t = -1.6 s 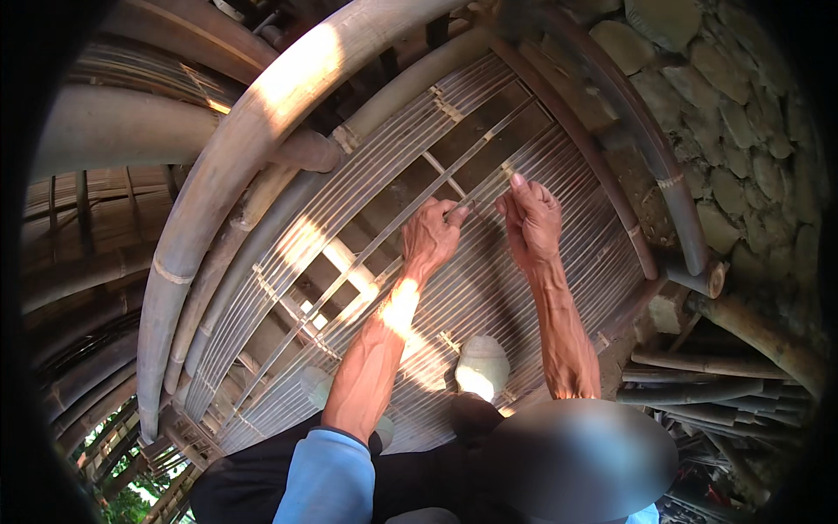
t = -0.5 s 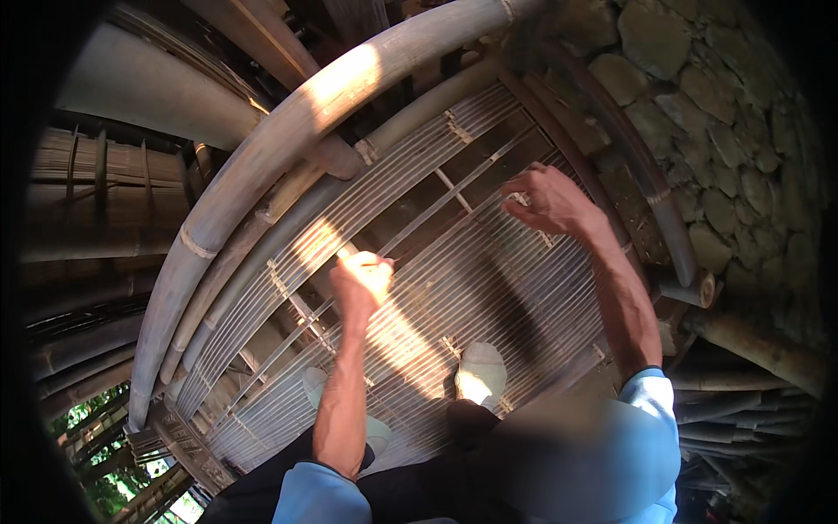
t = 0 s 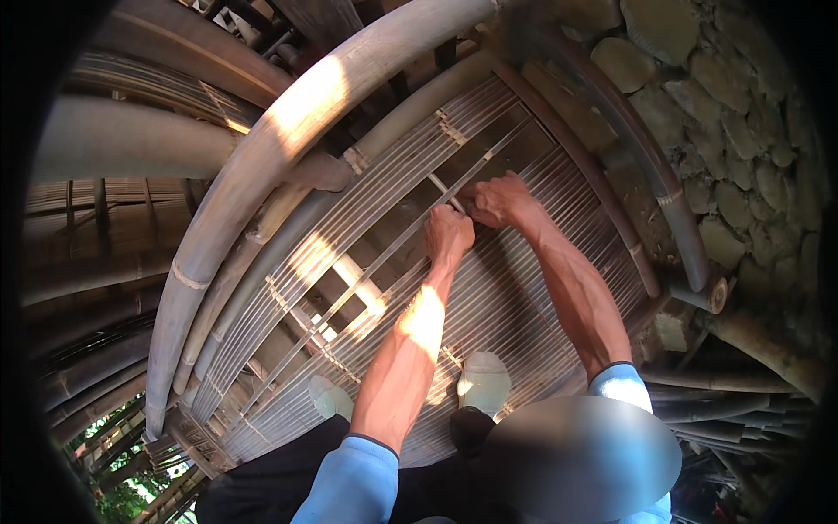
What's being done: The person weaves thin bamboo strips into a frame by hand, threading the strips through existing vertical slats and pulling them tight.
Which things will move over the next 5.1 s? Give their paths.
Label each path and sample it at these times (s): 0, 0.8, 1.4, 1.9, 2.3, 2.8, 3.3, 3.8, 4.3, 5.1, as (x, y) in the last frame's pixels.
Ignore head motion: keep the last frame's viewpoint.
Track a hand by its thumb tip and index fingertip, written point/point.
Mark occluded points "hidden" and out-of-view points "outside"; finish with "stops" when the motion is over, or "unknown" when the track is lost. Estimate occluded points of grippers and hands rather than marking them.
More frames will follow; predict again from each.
thin red binding string: (465, 210) (527, 267) (592, 272) (545, 303) (487, 236) (478, 218) (468, 244) (420, 236) (429, 215) (464, 211)
long thin bamboo strip: (364, 276) (364, 276) (364, 276) (364, 276) (364, 276) (364, 276) (358, 279) (358, 300) stops
left hand: (460, 213)/(460, 217) (446, 217)/(449, 217) (453, 212)/(456, 211) (457, 220)/(458, 222) (463, 219)/(466, 228) (463, 225)/(464, 229) (459, 234)/(458, 230) (419, 243)/(424, 235) (375, 253)/(377, 252) (453, 208)/(457, 208)
right hand: (475, 206)/(476, 203) (629, 319)/(604, 334) (751, 403)/(756, 354) (616, 413)/(618, 412) (492, 249)/(511, 221) (535, 191)/(510, 210) (485, 244)/(476, 268) (430, 247)/(421, 230) (479, 187)/(479, 171) (468, 196)/(466, 192)

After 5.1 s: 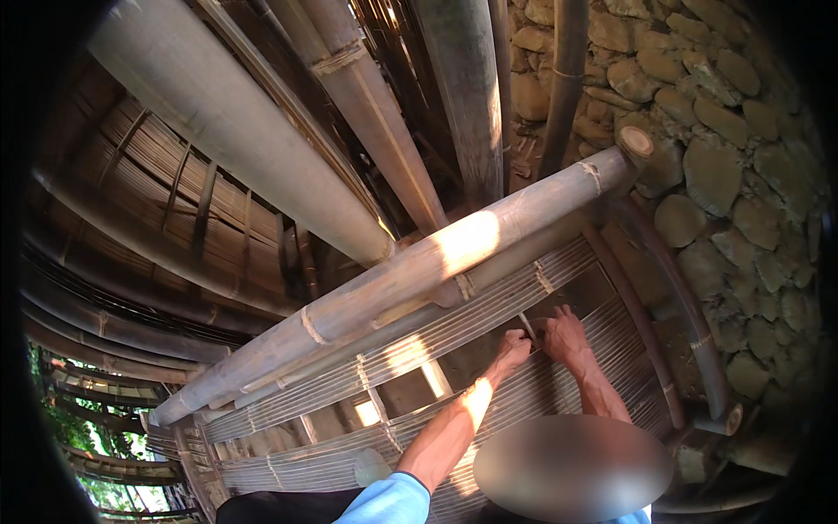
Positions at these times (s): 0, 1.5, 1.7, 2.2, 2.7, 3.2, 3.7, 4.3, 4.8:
thin red binding string: (537, 345) (622, 429) (622, 428) (648, 444) (599, 431) (549, 366) (550, 350) (537, 381) (543, 378)
left hand: (528, 340)/(531, 341) (517, 359)/(507, 368) (520, 359)/(509, 368) (529, 355)/(523, 342) (528, 350)/(524, 341) (529, 349)/(531, 348) (532, 351)/(529, 356) (535, 352)/(529, 358) (493, 347)/(500, 334)
right hand: (545, 333)/(542, 329) (703, 491)/(685, 503) (716, 501)/(698, 510) unknown

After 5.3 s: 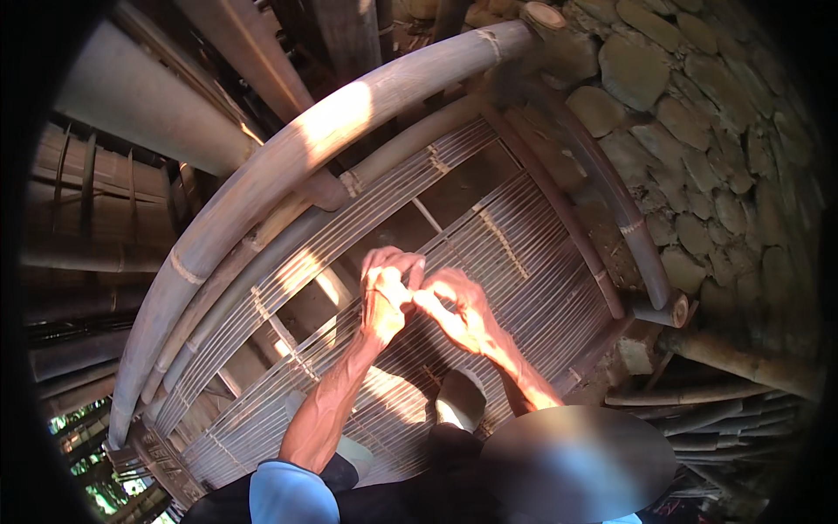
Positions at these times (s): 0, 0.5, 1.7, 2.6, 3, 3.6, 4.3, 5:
thin red binding string: (419, 284) (412, 215) (582, 273) (454, 255) (456, 262) (457, 240) (451, 269) hidden
left hand: (419, 267)/(417, 251) (354, 252)/(360, 253) (424, 243)/(417, 251) (425, 251)/(416, 250) (431, 246)/(429, 236) (433, 244)/(432, 257) (313, 328)/(300, 341) (256, 405)/(261, 425)
right hand: (417, 302)/(422, 298) (466, 198)/(464, 183) (732, 356)/(730, 327) (461, 264)/(471, 245) (463, 294)/(474, 294) (494, 231)/(506, 263) (420, 413)/(436, 384) (322, 344)/(329, 329)

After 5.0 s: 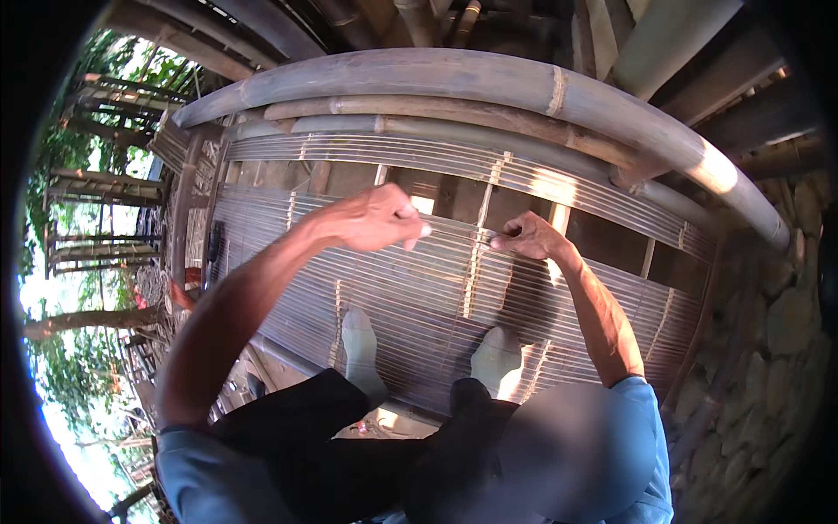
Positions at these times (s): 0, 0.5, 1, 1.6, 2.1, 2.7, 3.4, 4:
thin red binding string: (458, 238) (428, 276) (395, 310) (393, 309) (374, 233) (489, 229) (417, 280) (366, 304)
left hand: (422, 231)/(397, 250) (337, 313)/(329, 345) (316, 321)/(317, 352) (311, 321)/(310, 351) (263, 200)/(270, 195) (472, 212)/(482, 196) (344, 335)/(349, 336) (199, 346)/(219, 373)
right hand: (491, 245)/(500, 241) (498, 252)/(508, 248) (420, 297)/(442, 290) (417, 299)/(441, 297) (504, 222)/(511, 214) (508, 221)/(502, 216) (501, 223)/(503, 217) (423, 282)/(445, 269)

